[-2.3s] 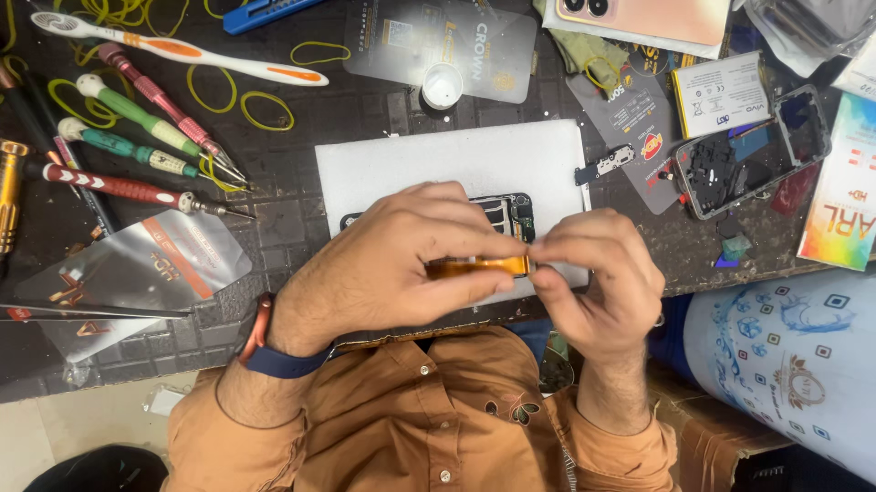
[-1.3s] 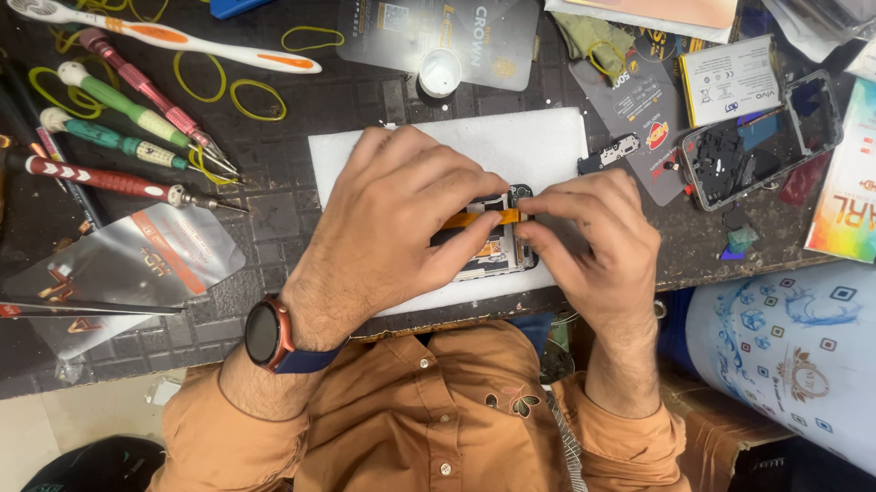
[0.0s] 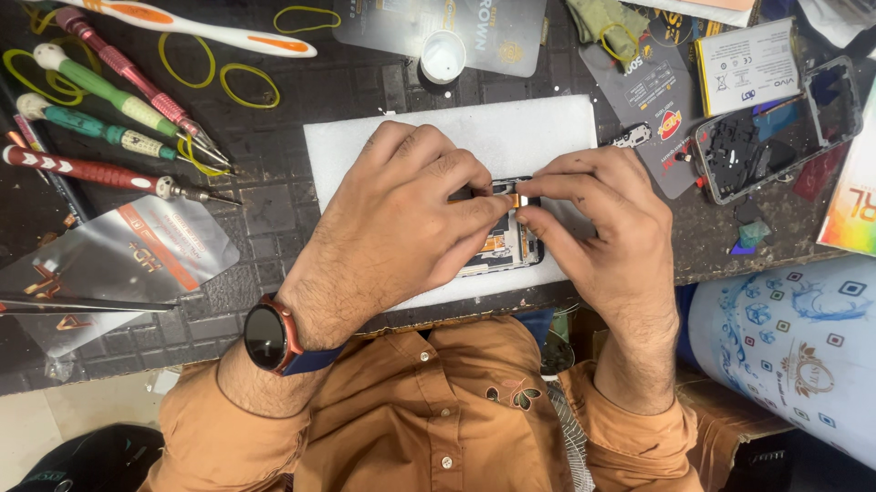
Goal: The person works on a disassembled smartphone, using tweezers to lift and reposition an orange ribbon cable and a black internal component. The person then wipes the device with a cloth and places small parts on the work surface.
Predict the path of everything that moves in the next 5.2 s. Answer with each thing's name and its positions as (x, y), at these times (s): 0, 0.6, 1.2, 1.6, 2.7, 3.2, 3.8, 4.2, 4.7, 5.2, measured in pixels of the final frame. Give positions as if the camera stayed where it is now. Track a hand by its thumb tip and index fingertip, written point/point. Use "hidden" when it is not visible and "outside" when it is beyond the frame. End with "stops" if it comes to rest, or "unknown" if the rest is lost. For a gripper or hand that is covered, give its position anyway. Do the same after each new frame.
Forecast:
left hand: (489, 227)/(495, 205) (490, 224)/(497, 201) (492, 223)/(499, 199) (493, 222)/(497, 199) (486, 173)/(477, 161) (489, 177)/(473, 160) (486, 176)/(470, 162) (492, 215)/(525, 176) (504, 200)/(516, 169) (513, 201)/(516, 177)
right hand: (522, 212)/(533, 183) (535, 221)/(542, 199) (544, 222)/(535, 194) (545, 229)/(532, 197) (546, 225)/(532, 196) (547, 232)/(532, 193) (546, 226)/(531, 193) (547, 231)/(533, 195) (549, 226)/(536, 196) (556, 242)/(539, 196)

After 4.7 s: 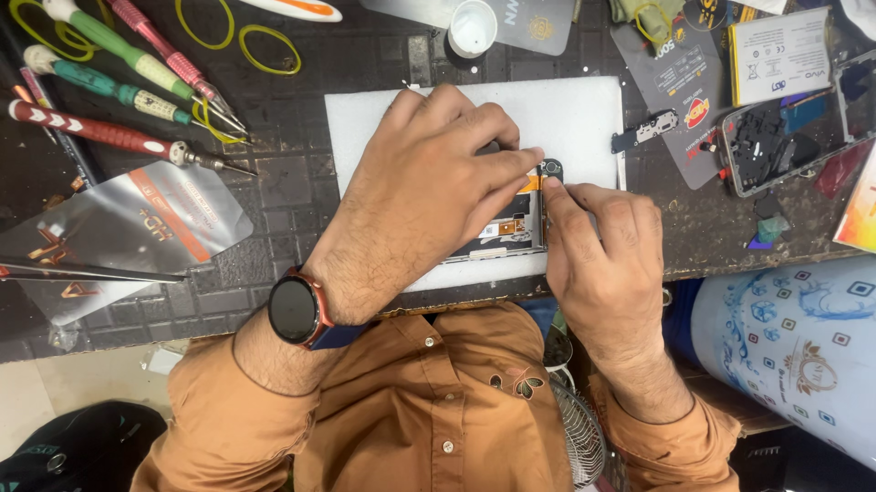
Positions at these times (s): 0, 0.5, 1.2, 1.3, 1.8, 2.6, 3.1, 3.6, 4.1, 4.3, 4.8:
left hand: (518, 187)/(532, 155) (528, 188)/(532, 163) (529, 185)/(528, 159) (529, 182)/(531, 159) (526, 180)/(525, 152) (523, 195)/(531, 160) (528, 193)/(518, 176) (524, 191)/(522, 168) (519, 192)/(526, 174) stops
right hand: (560, 216)/(550, 183) (567, 232)/(553, 183) (597, 240)/(561, 182) (598, 239)/(561, 183) (600, 224)/(558, 177) (555, 221)/(553, 188) (604, 219)/(562, 183) (595, 237)/(557, 187) (596, 241)/(567, 194) (605, 235)/(578, 190) (770, 208)/(779, 196)

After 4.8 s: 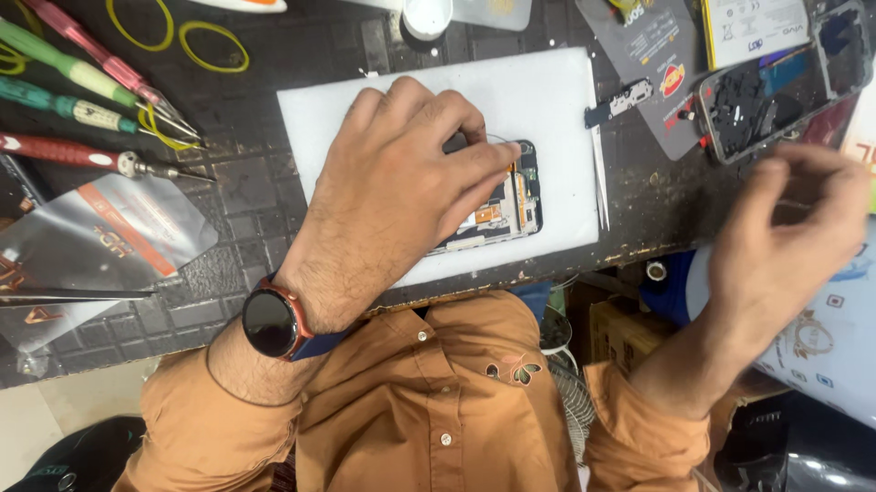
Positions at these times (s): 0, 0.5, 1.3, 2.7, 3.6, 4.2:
silver tweezers: (600, 167) (600, 167) (612, 182) (642, 174) (644, 175) (658, 174)
left hand: (503, 183)/(506, 158) (500, 183)/(503, 159) (499, 181)/(499, 159) (498, 193)/(508, 172) (501, 197)/(504, 168) (480, 185)/(509, 147)
right hand: (759, 174)/(768, 160) (619, 205)/(638, 158) (626, 226)/(641, 215) (601, 169)/(625, 175) (599, 169)/(626, 174) (631, 158)/(647, 161)

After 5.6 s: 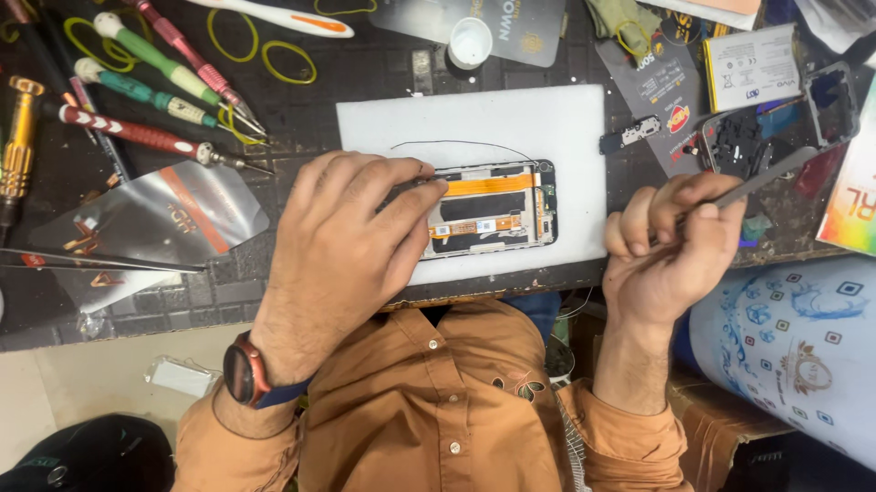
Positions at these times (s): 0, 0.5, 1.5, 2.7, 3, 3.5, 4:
disassembled smartphone frame: (458, 210) (458, 210) (458, 210) (459, 184) (452, 182) (446, 199) (448, 197)
orange ribbon cable: (472, 187) (470, 188) (470, 190) (491, 176) (491, 176) (472, 185) (473, 183)
silver tweezers: (739, 191) (544, 222) hidden (595, 185) (715, 155) (657, 160) (662, 164)
white foam pad: (474, 186) (474, 186) (474, 186) (479, 148) stops
left hand: (424, 215)/(431, 185) (421, 212)/(424, 187) (416, 210)/(419, 185) (437, 253)/(426, 183) (544, 283)/(537, 217) (552, 251)/(523, 188) (554, 248)/(526, 186)
right hand: (704, 207)/(685, 208) (553, 226)/(533, 180) (510, 245)/(497, 197) (591, 213)/(576, 188) (660, 170)/(650, 165) (604, 174)/(612, 175) (607, 172)/(615, 173)

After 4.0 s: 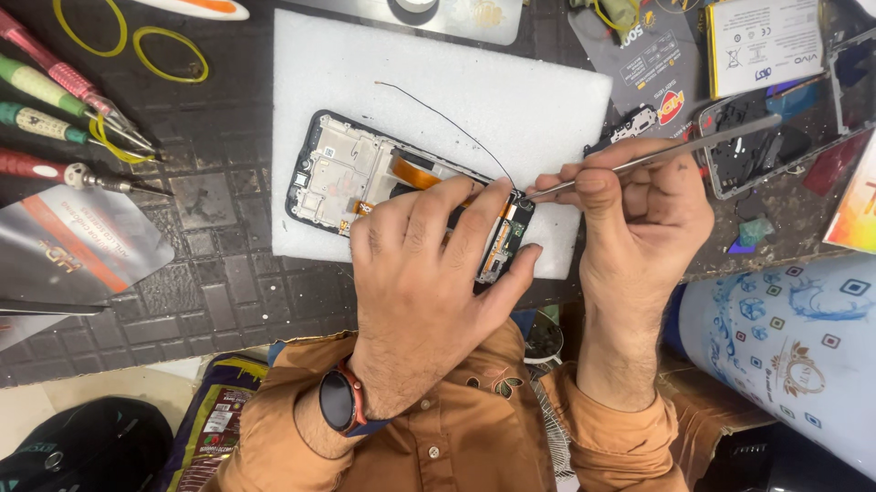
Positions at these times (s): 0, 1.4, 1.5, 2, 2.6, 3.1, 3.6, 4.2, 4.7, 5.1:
disassembled smartphone frame: (409, 198) (406, 193) (406, 194) (408, 193) (411, 185) (406, 180) (373, 209) (459, 174) (462, 167) (473, 122)
orange ribbon cable: (435, 184) (435, 183) (435, 182) (433, 183) (468, 194) stops
silver tweezers: (653, 157) (642, 148) (641, 156) (628, 165) (660, 131) (643, 109) (639, 102) (637, 101) (646, 99) (724, 120)
left hand: (529, 252)/(496, 184) (528, 249)/(498, 175) (527, 250)/(491, 174) (530, 250)/(486, 173) (535, 272)/(458, 196) (491, 261)/(471, 234) (437, 298)/(410, 285) (417, 302)/(416, 268) (386, 189)/(421, 164) (415, 96)/(452, 68)
right hand: (590, 167)/(600, 165) (580, 157)/(592, 151) (577, 158)/(587, 155) (561, 160)/(573, 161) (643, 125)/(629, 116) (620, 109)/(609, 92) (621, 99)/(609, 81) (620, 96)/(608, 79) (632, 91)/(622, 77) (714, 117)/(698, 93)

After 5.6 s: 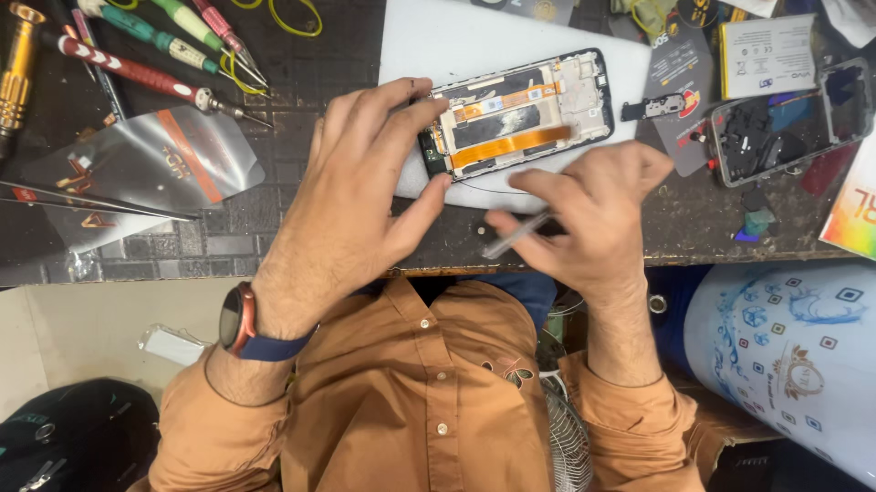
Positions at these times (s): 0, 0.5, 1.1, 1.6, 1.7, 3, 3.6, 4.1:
disassembled smartphone frame: (513, 118) (523, 112) (529, 124) (529, 123) (529, 123) (533, 124) stops
silver tweezers: (537, 221) (547, 225) (558, 215) (555, 211) (554, 212) (760, 316) (638, 225) (618, 228)
left hand: (440, 186)/(435, 103) (448, 170)/(441, 96) (453, 177)/(457, 120) (462, 190)/(457, 122) (463, 191)/(457, 128) (482, 190)/(456, 156) stops
right hand: (488, 218)/(524, 184) (497, 212)/(518, 197) (521, 191)/(542, 182) (523, 185)/(540, 179) (525, 187)/(541, 176) (757, 239)/(770, 236) (575, 206)/(590, 206) (548, 208)/(579, 212)

